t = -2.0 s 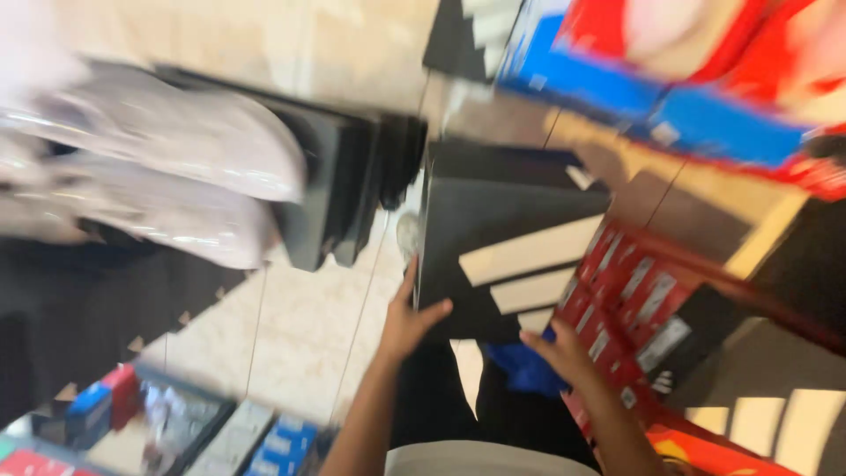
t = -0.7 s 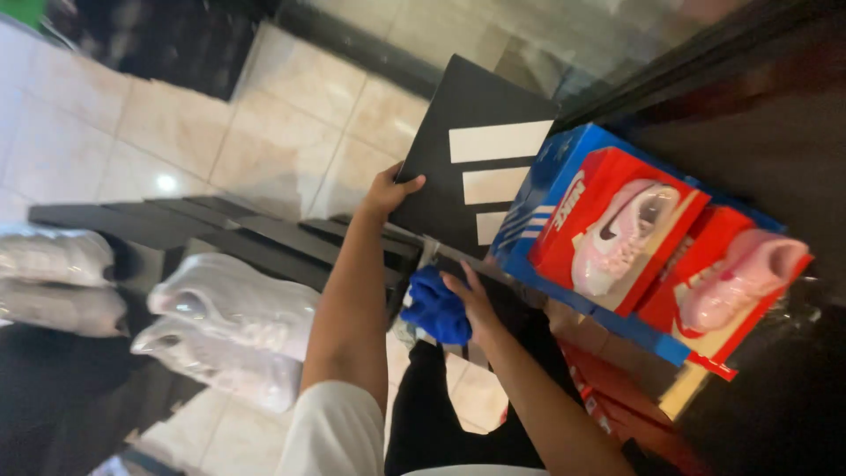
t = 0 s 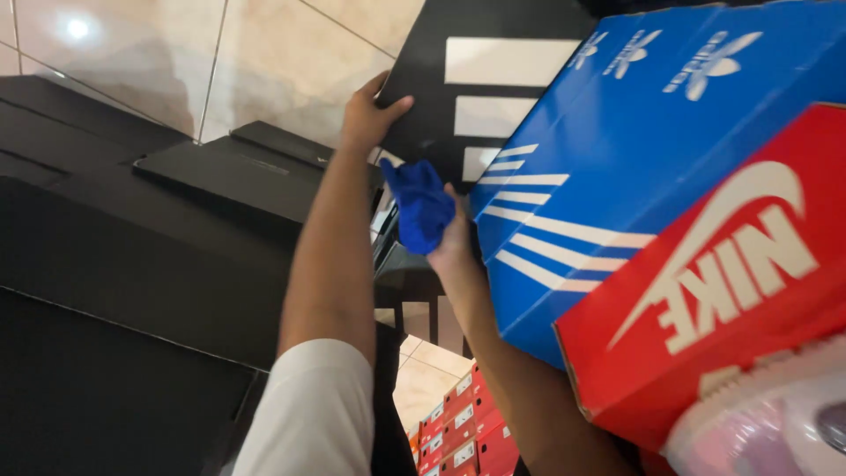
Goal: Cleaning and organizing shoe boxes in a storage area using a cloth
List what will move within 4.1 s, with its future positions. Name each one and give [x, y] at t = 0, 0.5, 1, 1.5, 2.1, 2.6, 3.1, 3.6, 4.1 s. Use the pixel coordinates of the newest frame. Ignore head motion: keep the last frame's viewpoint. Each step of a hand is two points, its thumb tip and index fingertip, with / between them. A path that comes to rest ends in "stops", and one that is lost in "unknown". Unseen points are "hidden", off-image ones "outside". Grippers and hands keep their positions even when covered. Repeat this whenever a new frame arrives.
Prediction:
black Adidas shoe box: [486, 86] [477, 84] [446, 94] stops
black Adidas shoe box: [423, 299] [423, 299] [423, 299] [457, 295] [447, 298] [446, 300] [449, 293] [447, 285] [450, 293]
blue cloth: [419, 205] [418, 224] [498, 355] [470, 320] [480, 269] [483, 282] [450, 304] [477, 306] [507, 307]
left hand: [408, 107]/[388, 77] [386, 99]/[368, 82] [410, 323]/[406, 310] [398, 291]/[380, 271] [389, 274]/[384, 250] [385, 275]/[382, 251] [388, 268]/[389, 245] [388, 265]/[387, 242] [389, 272]/[387, 248]
right hand: [452, 190]/[434, 190] [442, 207]/[432, 202] [515, 334]/[513, 329] [468, 340]/[492, 328] [455, 290]/[466, 266] [478, 289]/[496, 271] [462, 324]/[453, 304] [476, 323]/[474, 304] [495, 311]/[523, 296]

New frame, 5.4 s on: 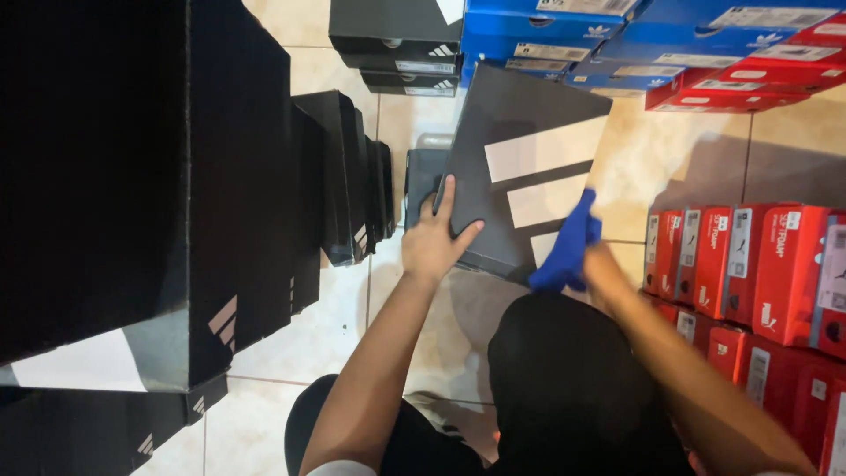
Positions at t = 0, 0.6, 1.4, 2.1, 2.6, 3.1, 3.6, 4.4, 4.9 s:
black Adidas shoe box: [525, 172] [510, 168] [509, 179] [515, 177] [465, 218] [456, 219] [456, 218] [455, 227] [466, 221]
blue cloth: [568, 249] [571, 264] [610, 279] [577, 182] [427, 149] [405, 139] [418, 190] [439, 166] [628, 191]
left hand: [479, 227]/[449, 180] [479, 222]/[440, 184] [488, 258]/[494, 216] [465, 210]/[470, 171] [390, 253]/[340, 188] [377, 255]/[330, 190] [375, 249]/[333, 187] [390, 256]/[347, 185] [444, 243]/[413, 197]
right hand: [599, 231]/[595, 221] [574, 274]/[570, 252] [639, 275]/[634, 264] [592, 198]/[574, 167] [410, 160]/[422, 129] [375, 161]/[402, 115] [402, 234]/[421, 178] [415, 173]/[429, 143] [629, 173]/[635, 168]

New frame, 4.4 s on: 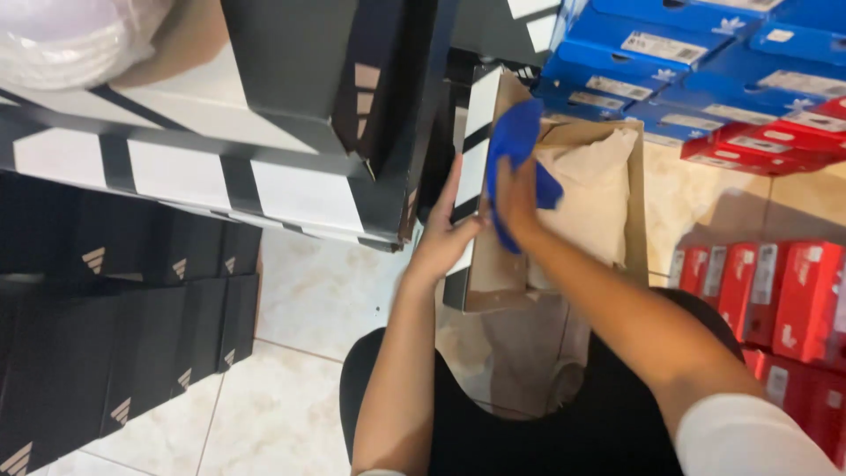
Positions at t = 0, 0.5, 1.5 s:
black Adidas shoe box: [549, 205] [543, 210] [653, 208]
blue cloth: [518, 165] [677, 215] [817, 289]
left hand: [484, 222]/[462, 157] [522, 225]/[498, 184] [623, 258]/[532, 255]
right hand: [496, 167]/[513, 145] [683, 197]/[685, 197] [739, 203]/[708, 255]

